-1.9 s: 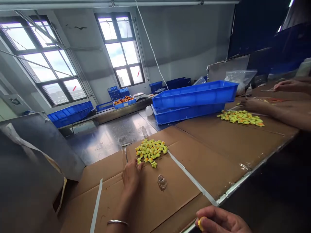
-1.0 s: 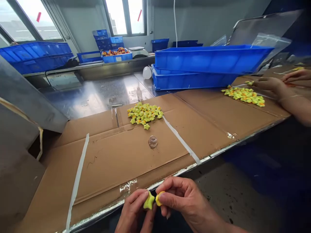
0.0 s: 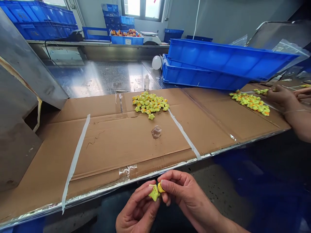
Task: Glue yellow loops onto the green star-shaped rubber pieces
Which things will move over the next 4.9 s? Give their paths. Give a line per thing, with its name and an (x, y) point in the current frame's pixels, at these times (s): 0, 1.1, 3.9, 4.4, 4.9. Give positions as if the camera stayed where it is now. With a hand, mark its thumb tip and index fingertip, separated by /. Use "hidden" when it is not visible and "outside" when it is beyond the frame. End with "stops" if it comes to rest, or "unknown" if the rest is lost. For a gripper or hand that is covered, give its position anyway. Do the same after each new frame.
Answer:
yellow loop: (160, 188) (160, 190) (157, 128) (157, 128) (160, 127)
right hand: (160, 182)/(158, 184) (160, 184)/(159, 185) (158, 125)/(155, 128) (159, 125)/(156, 128) (159, 123)/(159, 124)

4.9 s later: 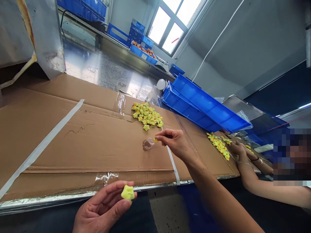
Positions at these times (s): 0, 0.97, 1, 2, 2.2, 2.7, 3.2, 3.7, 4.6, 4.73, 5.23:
green rubber star: hidden hidden hidden (144, 191) (144, 192) (144, 195) (143, 197) (140, 195) (134, 195) (133, 193) (135, 200)
yellow loop: (156, 140) (163, 146) (163, 147) (149, 180) (149, 182) (147, 188) (146, 192) (143, 186) (136, 183) (137, 181) (144, 189)
right hand: (157, 136)/(155, 137) (164, 141)/(163, 142) (163, 143)/(163, 144) (149, 178)/(149, 177) (149, 178)/(149, 177) (149, 184)/(146, 184) (149, 191)/(145, 191) (152, 178)/(146, 162) (158, 186)/(153, 175) (157, 187)/(151, 176) (163, 206)/(154, 195)

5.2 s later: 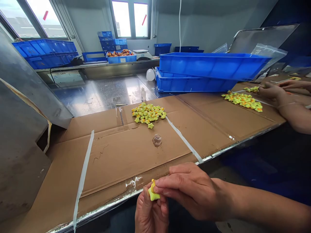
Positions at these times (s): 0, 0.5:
left hand: (152, 189)/(155, 184) (159, 194)/(146, 185)
right hand: (167, 192)/(154, 187) (177, 186)/(166, 184)

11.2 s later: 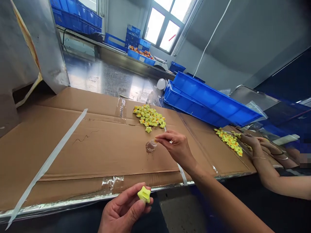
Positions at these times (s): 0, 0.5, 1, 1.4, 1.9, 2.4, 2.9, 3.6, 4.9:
yellow loop: (156, 140) (155, 141) (154, 142) (154, 141) (154, 144) (157, 141) (159, 142) (161, 176) (148, 188)
right hand: (157, 138)/(155, 139) (156, 139)/(154, 139) (155, 139)/(153, 141) (155, 139)/(152, 140) (155, 140)/(153, 142) (158, 137)/(157, 139) (160, 138)/(159, 140) (161, 171)/(161, 169) (149, 186)/(148, 184)

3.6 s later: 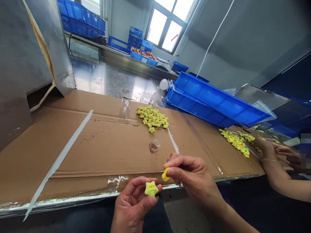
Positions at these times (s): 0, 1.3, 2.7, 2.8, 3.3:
green rubber star: (151, 189) (151, 195) (147, 198) (147, 199) (147, 206)
yellow loop: (166, 175) (153, 187) (148, 188) (148, 190) (153, 197)
left hand: (159, 195)/(149, 181) (158, 201)/(149, 186) (146, 198)/(148, 186) (144, 198)/(148, 187) (145, 203)/(149, 193)
right hand: (165, 170)/(165, 168) (154, 185)/(153, 182) (162, 177)/(155, 175) (162, 181)/(157, 180) (168, 200)/(162, 200)

